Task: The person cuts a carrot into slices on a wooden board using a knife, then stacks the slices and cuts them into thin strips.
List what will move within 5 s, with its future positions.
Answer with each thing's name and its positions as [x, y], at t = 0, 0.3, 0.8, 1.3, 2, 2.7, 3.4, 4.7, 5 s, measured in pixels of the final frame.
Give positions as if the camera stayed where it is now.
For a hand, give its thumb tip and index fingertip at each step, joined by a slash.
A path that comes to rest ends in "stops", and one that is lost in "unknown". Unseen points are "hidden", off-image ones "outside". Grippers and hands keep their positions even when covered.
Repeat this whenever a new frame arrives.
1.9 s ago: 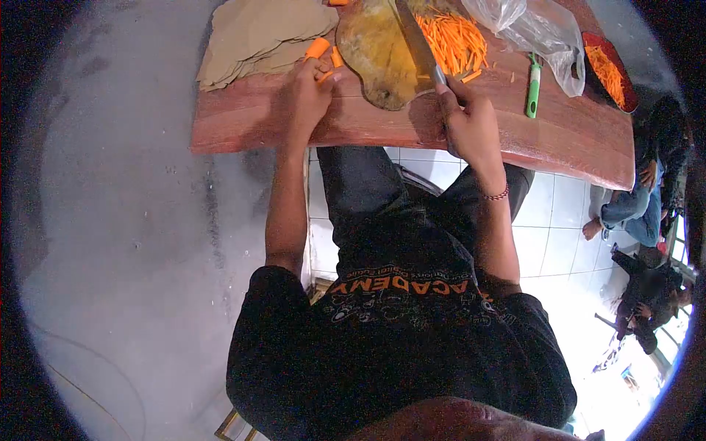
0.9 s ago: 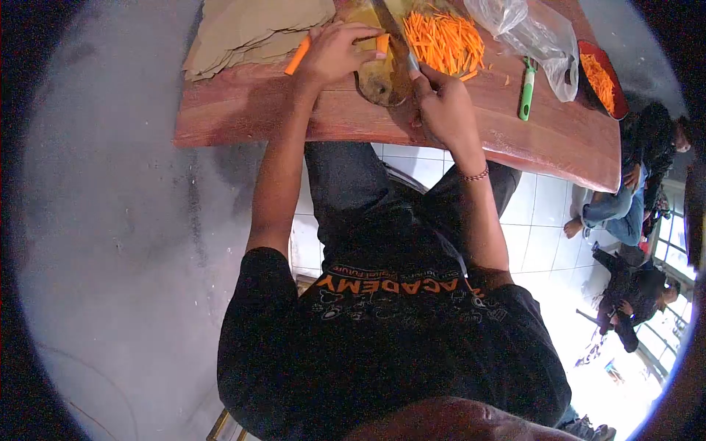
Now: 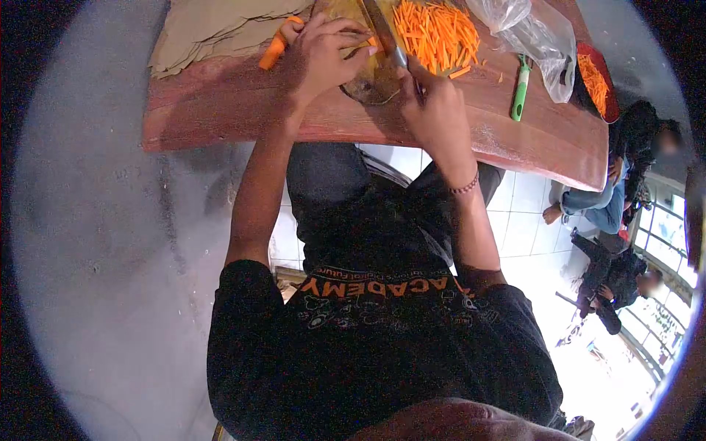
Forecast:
kitchen knife with metal handle: [393, 49] [396, 31] [393, 50] [396, 37] [386, 27] [378, 30] [398, 53] stops
right hand: [401, 72]/[404, 66] [400, 56]/[406, 52] [402, 74]/[409, 66] [409, 57]/[408, 60] [396, 47]/[398, 44] [385, 51]/[392, 53] [413, 80]/[412, 69] [414, 73]/[416, 66] [414, 71]/[418, 67]

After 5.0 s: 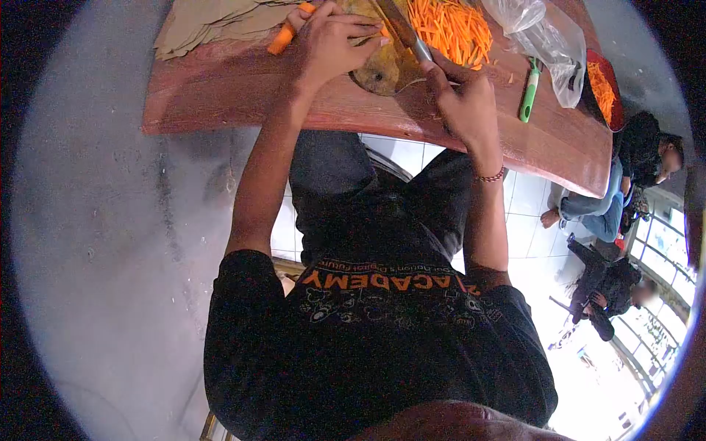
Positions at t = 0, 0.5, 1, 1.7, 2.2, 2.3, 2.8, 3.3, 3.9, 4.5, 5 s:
kitchen knife with metal handle: [415, 41] [413, 31] [416, 39] [408, 48] [410, 47] [410, 47] [406, 46] [396, 25] [403, 46] stops
right hand: [428, 64]/[431, 61] [425, 52]/[426, 47] [425, 61]/[431, 48] [423, 71]/[422, 58] [422, 71]/[422, 59] [422, 72]/[423, 60] [416, 71]/[419, 59] [407, 44]/[408, 40] [414, 69]/[411, 62] stops

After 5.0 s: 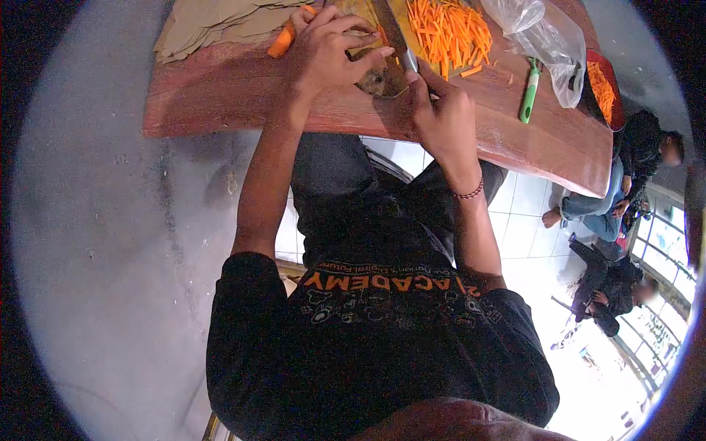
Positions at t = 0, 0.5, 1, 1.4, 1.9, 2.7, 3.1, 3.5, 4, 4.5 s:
kitchen knife with metal handle: [403, 51] [397, 49] [405, 42] [409, 37] [427, 40] [438, 52] [404, 61] [433, 42] [428, 34] [436, 39]
left hand: [385, 53]/[375, 43] [386, 54]/[374, 45] [381, 48]/[373, 39] [379, 46]/[375, 39] [375, 38]/[371, 28] [371, 29]/[366, 22] [341, 6]/[339, 11] [375, 24]/[372, 11] [421, 42]/[423, 16] [447, 49]/[445, 32]
right hand: [415, 77]/[415, 67] [403, 79]/[408, 67] [416, 64]/[418, 62] [420, 60]/[420, 65] [437, 63]/[438, 49] [445, 84]/[450, 67] [422, 85]/[418, 79] [442, 70]/[446, 52] [434, 79]/[443, 49] [443, 77]/[456, 48]

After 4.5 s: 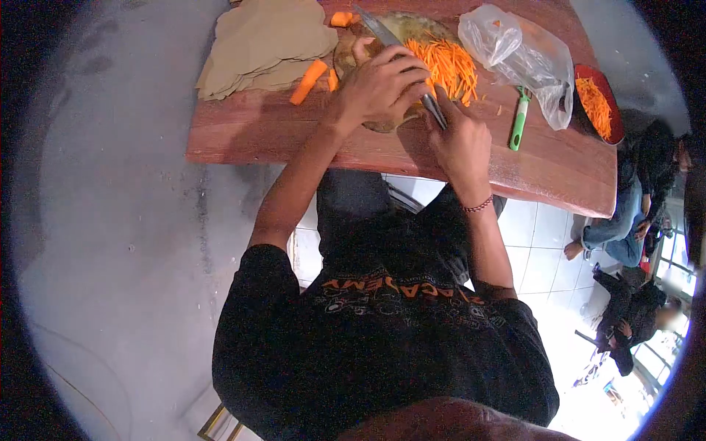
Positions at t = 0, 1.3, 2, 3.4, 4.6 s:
kitchen knife with metal handle: [416, 85] [426, 81] [416, 89] [413, 92] [395, 101]
small narrow carrot piece: [333, 79] [333, 79] [330, 77] [374, 86] [368, 90]
left hand: [427, 92]/[427, 76] [331, 82]/[331, 70] [322, 84]/[327, 70] [373, 95]/[371, 72] [368, 99]/[359, 83]
right hand: [424, 117]/[434, 90] [433, 111]/[445, 96] [425, 122]/[428, 111] [422, 118]/[425, 110] [404, 123]/[412, 113]

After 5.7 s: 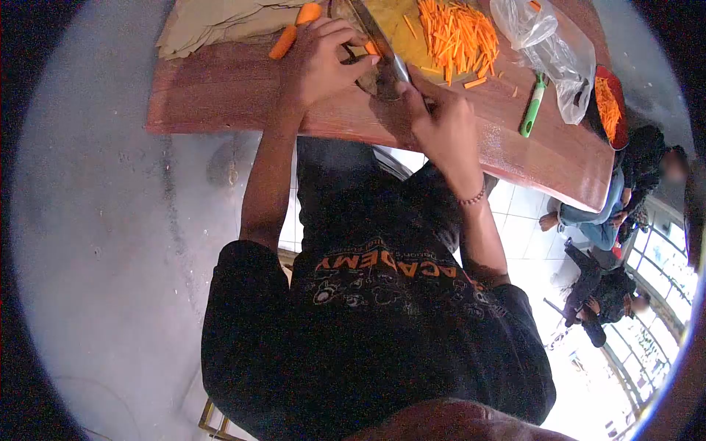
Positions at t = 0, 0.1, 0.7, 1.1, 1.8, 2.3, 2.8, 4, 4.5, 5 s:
kitchen knife with metal handle: [393, 61] [391, 54] [396, 64] [394, 47] [398, 61] [397, 62] [405, 47] [402, 64] stops
left hand: [370, 59]/[358, 44] [371, 59]/[358, 43] [372, 58]/[359, 44] [371, 58]/[359, 42] [371, 61]/[362, 46] [369, 61]/[365, 47] [369, 60]/[363, 47] [369, 83]/[363, 61] stops
right hand: [403, 90]/[412, 70] [402, 81]/[410, 62] [409, 90]/[410, 81] [403, 77]/[411, 62] [412, 89]/[414, 76] [406, 87]/[411, 72] [415, 72]/[418, 58] [415, 90]/[417, 74] stops

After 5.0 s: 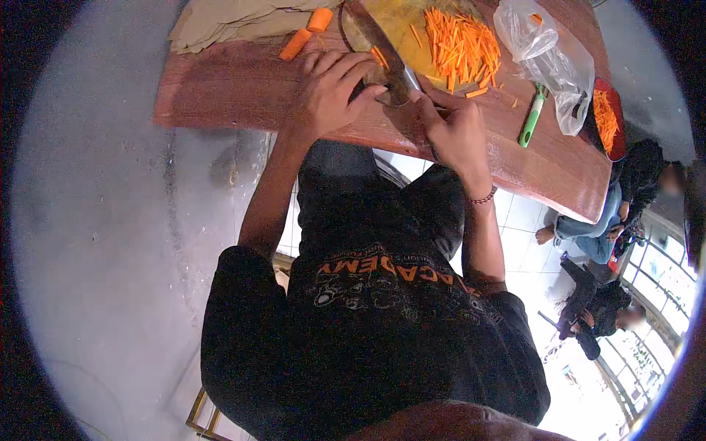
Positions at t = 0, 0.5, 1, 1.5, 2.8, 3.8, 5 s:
kitchen knife with metal handle: [403, 69] [410, 69] [416, 70] [396, 79] [391, 72] [420, 50] [410, 47]
left hand: [379, 92]/[372, 66] [373, 89]/[368, 69] [372, 84]/[368, 65] [373, 88]/[368, 76] [372, 86]/[369, 75] [378, 91]/[373, 75] [394, 79]/[390, 62]
right hand: [416, 97]/[417, 85] [420, 94]/[427, 79] [428, 98]/[431, 85] [408, 107]/[410, 92] [403, 100]/[406, 93] [431, 78]/[431, 65] [420, 71]/[421, 60]

